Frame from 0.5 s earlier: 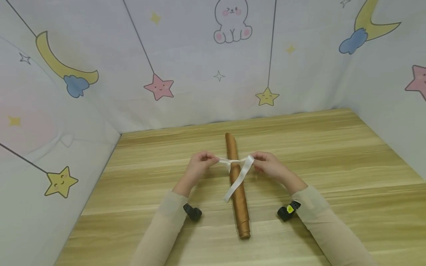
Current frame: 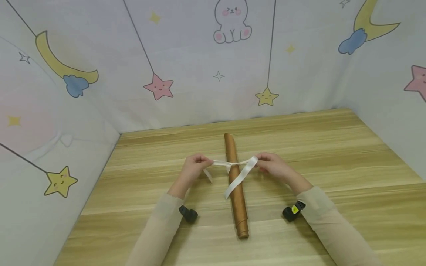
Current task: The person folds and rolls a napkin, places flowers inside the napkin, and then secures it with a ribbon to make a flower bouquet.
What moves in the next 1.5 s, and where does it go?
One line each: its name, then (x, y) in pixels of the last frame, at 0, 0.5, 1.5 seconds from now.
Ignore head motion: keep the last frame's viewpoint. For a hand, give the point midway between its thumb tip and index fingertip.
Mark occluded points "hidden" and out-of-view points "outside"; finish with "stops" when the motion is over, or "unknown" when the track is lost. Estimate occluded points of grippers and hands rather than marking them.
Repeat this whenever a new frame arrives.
right hand: (249, 162) (253, 164) (257, 169)

